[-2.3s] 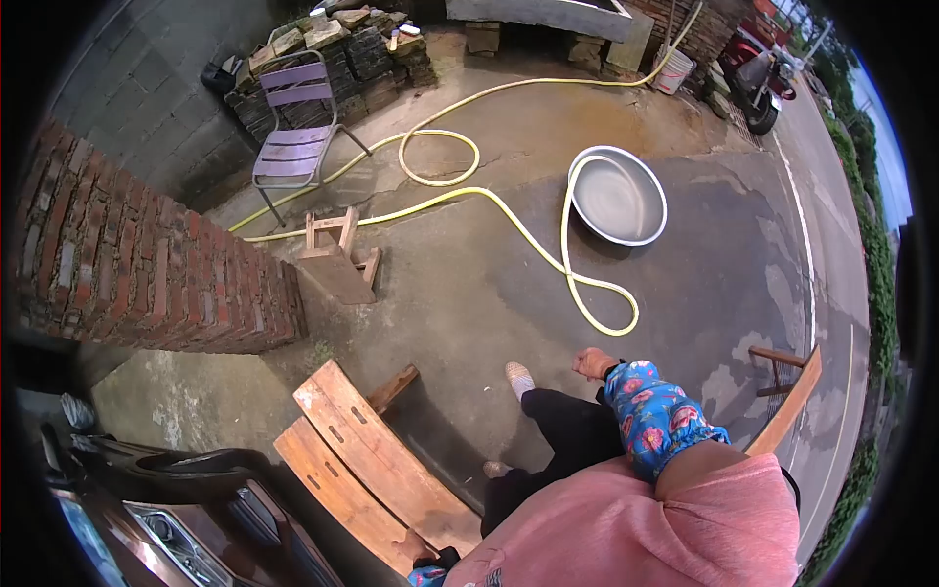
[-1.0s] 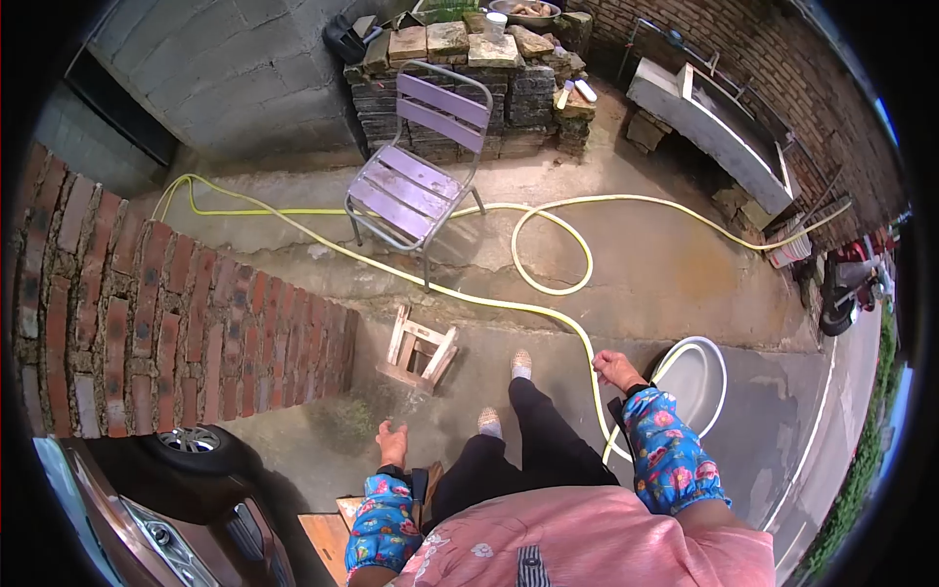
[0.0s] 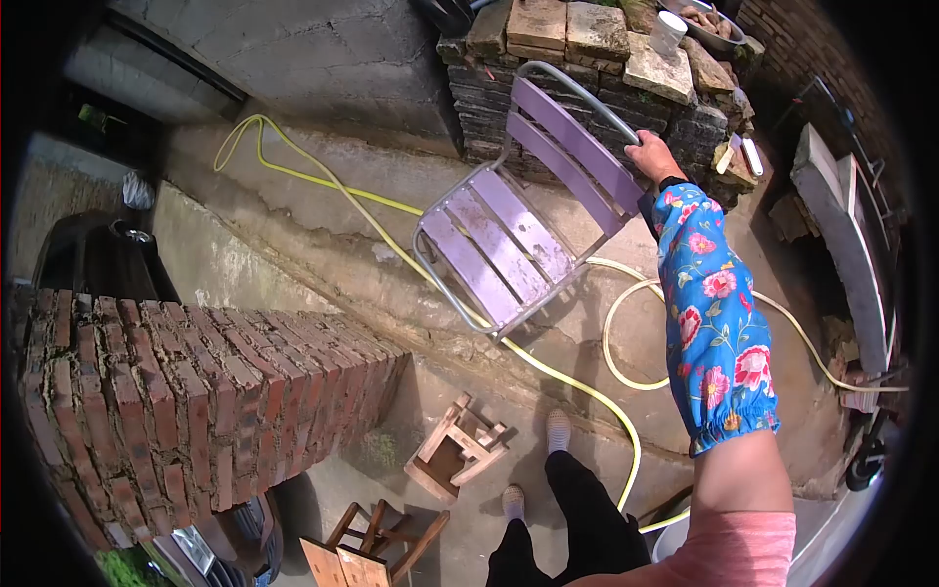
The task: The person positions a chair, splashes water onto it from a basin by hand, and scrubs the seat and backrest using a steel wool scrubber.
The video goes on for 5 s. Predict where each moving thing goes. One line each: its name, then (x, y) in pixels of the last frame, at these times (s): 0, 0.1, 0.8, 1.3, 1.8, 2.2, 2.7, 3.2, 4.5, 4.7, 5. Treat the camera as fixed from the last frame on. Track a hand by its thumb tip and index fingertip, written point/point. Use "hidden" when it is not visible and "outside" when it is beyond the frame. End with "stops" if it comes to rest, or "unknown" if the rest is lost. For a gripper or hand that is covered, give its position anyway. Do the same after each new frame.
purple slatted metal chair: (529, 222) (529, 220) (438, 294) (458, 329) (524, 329) (669, 387) (804, 387) (794, 429) (761, 418) (760, 432) (770, 428)

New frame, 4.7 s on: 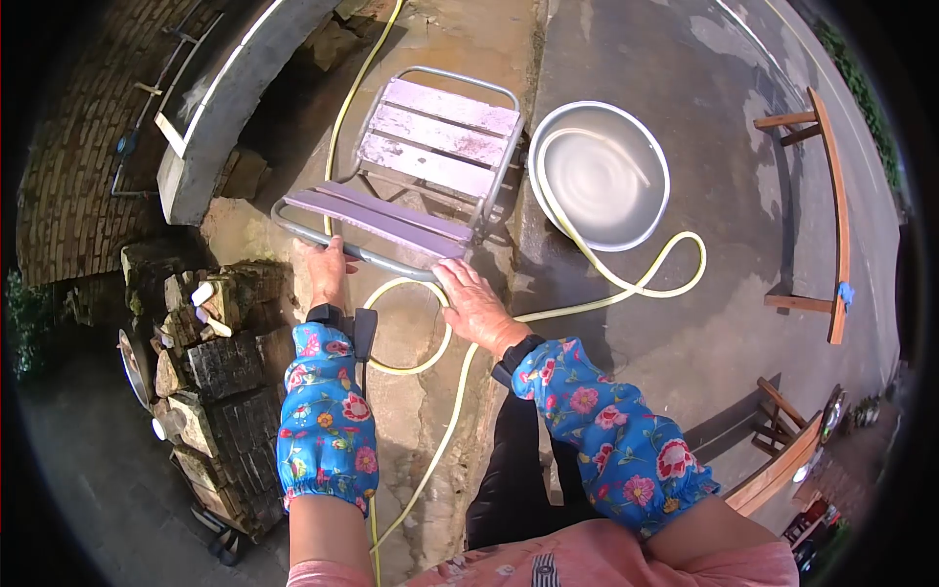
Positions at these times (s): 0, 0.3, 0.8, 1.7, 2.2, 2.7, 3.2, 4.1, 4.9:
purple slatted metal chair: (415, 179) (412, 155) (426, 157) stops
left hand: (341, 234)/(318, 233) (370, 191)/(324, 199) (435, 390)/(415, 383) (453, 386)/(438, 376) (417, 179)/(402, 161) (425, 180)/(414, 169) stops
right hand: (451, 311)/(443, 267) (563, 345)/(562, 332) (656, 438)/(651, 440) (649, 399)/(645, 399) (604, 207)/(597, 207) (600, 156)/(592, 158) (631, 167)/(630, 166) (570, 128)/(560, 130) (550, 161)/(538, 163)

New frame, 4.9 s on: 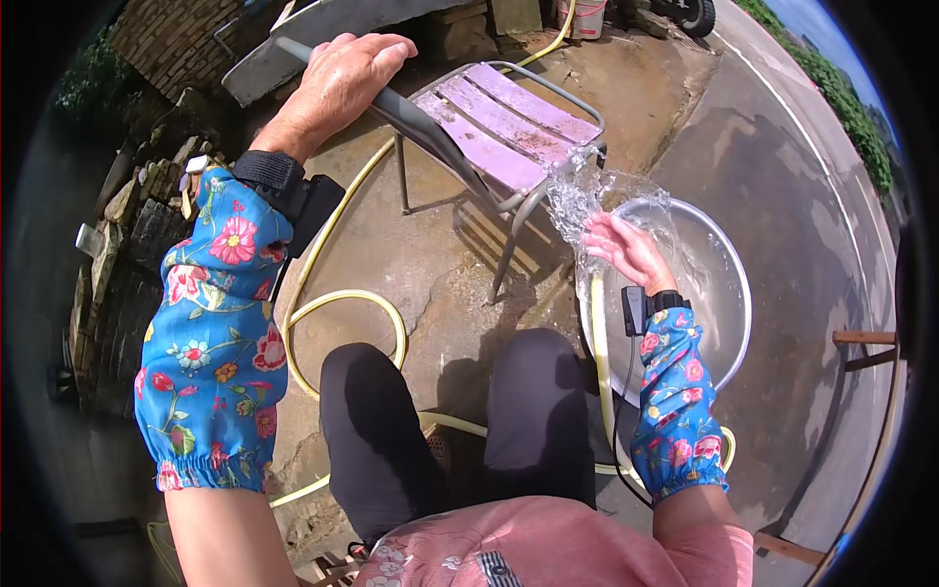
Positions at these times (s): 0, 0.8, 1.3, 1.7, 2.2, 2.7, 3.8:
left hand: (404, 50)/(405, 53) (393, 69)/(387, 72) (399, 59)/(405, 51) (407, 51)/(408, 49) (370, 74)/(377, 54) (256, 148)/(255, 89) (379, 47)/(398, 46)
right hand: (627, 224)/(609, 221) (624, 207)/(611, 205) (649, 244)/(629, 242) (691, 333)/(689, 334) (586, 319)/(596, 290) (572, 248)/(574, 240) (575, 260)/(581, 252)

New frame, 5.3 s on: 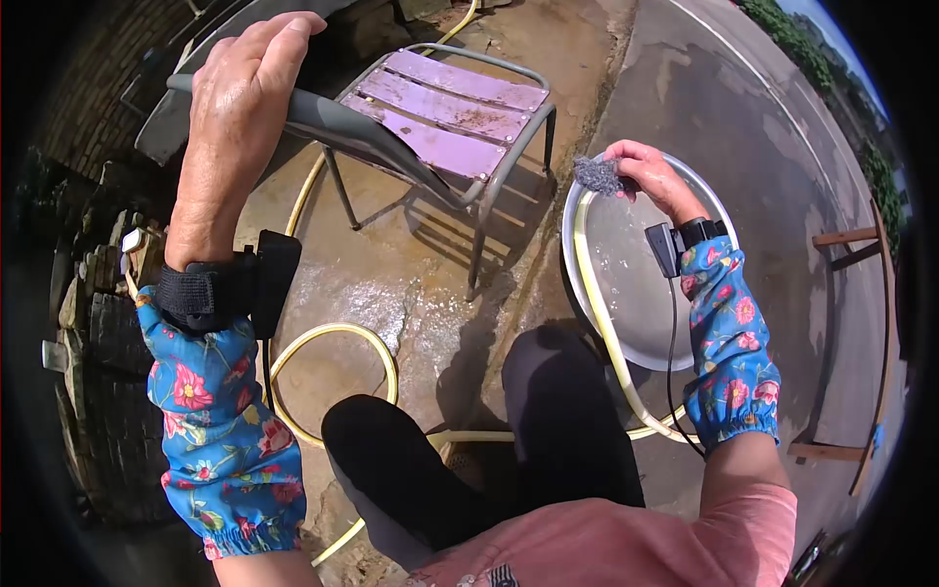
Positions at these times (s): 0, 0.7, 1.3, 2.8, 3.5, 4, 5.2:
steel wool scrubber: (599, 175) (464, 148) (463, 159) (526, 120) (520, 134) (524, 119) (468, 187)
left hand: (298, 30)/(309, 23) (297, 41)/(307, 35) (286, 62)/(294, 33) (289, 27)/(305, 26) stops
right hand: (615, 170)/(605, 167) (471, 160)/(456, 137) (473, 165)/(470, 151) (515, 132)/(524, 118) (515, 144)/(526, 128) (524, 127)/(534, 117) (477, 187)/(478, 172)

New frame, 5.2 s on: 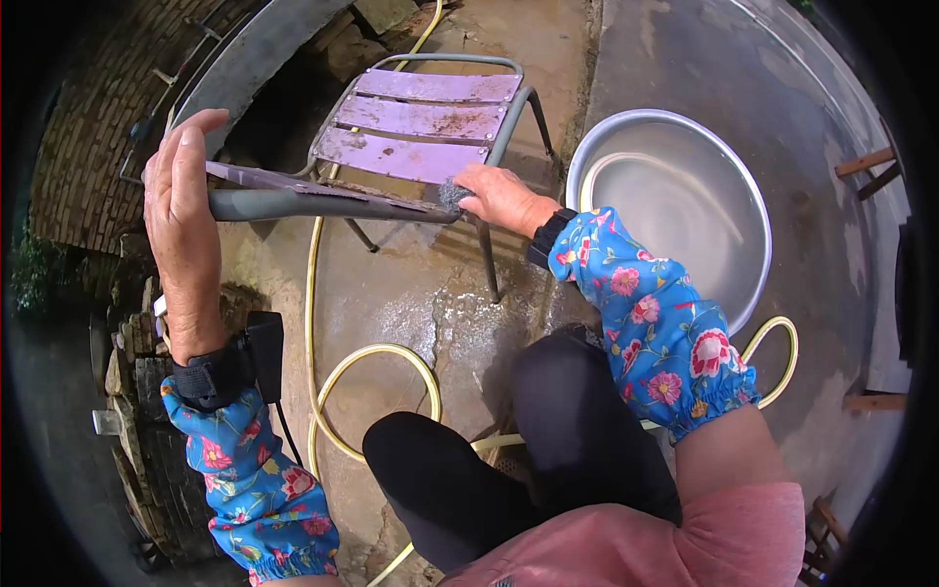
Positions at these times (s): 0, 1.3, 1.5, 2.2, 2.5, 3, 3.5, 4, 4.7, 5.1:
steel wool scrubber: (455, 195) (482, 213) (449, 219) (424, 213) (389, 192) (359, 208) (409, 243) (389, 224) (407, 217) (442, 239)
left hand: (190, 130)/(219, 114) (188, 133)/(216, 114) (190, 133)/(216, 118) (193, 137)/(218, 122) (195, 138)/(217, 122) (200, 143)/(215, 132) (204, 137)/(217, 124) (207, 142)/(217, 127) (207, 139)/(217, 127) (205, 133)/(226, 115)
right hand: (464, 194)/(462, 178) (482, 227)/(494, 208) (451, 241)/(450, 206) (439, 242)/(431, 196) (408, 228)/(396, 166) (373, 241)/(385, 213) (404, 243)/(422, 227) (388, 237)/(408, 221) (405, 239)/(427, 224) (446, 232)/(442, 233)

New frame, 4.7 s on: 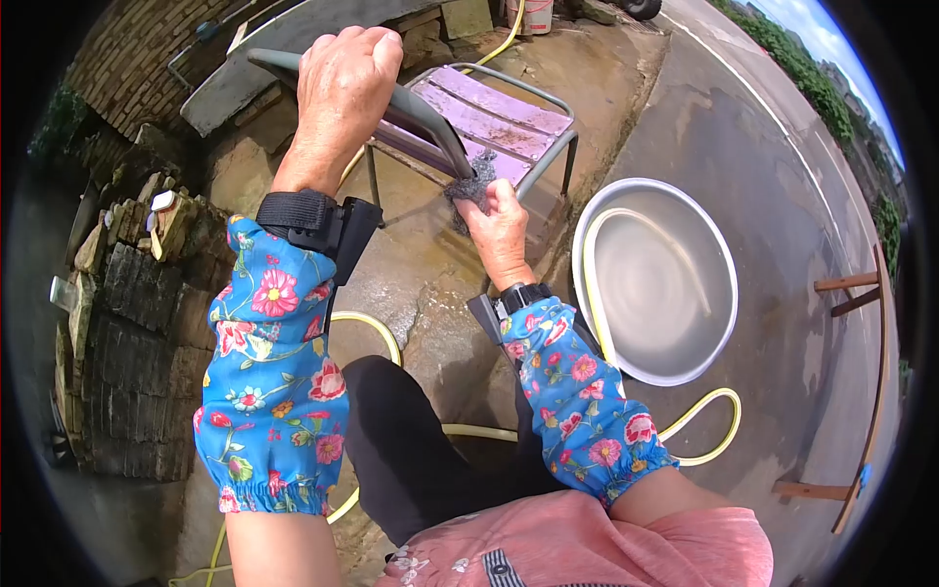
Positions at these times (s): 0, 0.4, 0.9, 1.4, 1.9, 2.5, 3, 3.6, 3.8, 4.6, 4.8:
steel wool scrubber: (471, 188) (475, 222) (451, 205) (490, 225) (656, 287) (506, 202) (497, 249) (489, 269) (513, 285) (500, 219) (498, 219)
left hand: (389, 48)/(386, 44) (393, 42)/(397, 40) (398, 36)/(398, 42) (396, 34)/(397, 41) (403, 49)/(324, 33) (417, 74)/(324, 68) (408, 70)/(332, 50) (486, 276)/(478, 247) (508, 284)/(505, 268) (498, 215)/(488, 212) (494, 215)/(484, 213)
right hand: (462, 204)/(484, 199) (481, 217)/(476, 218) (459, 202)/(457, 195) (500, 220)/(497, 216) (656, 289)/(658, 284) (510, 229)/(510, 213) (509, 252)/(508, 240) (500, 272)/(488, 256) (522, 260)/(516, 238) (659, 364)/(661, 340) (662, 360)/(663, 337)

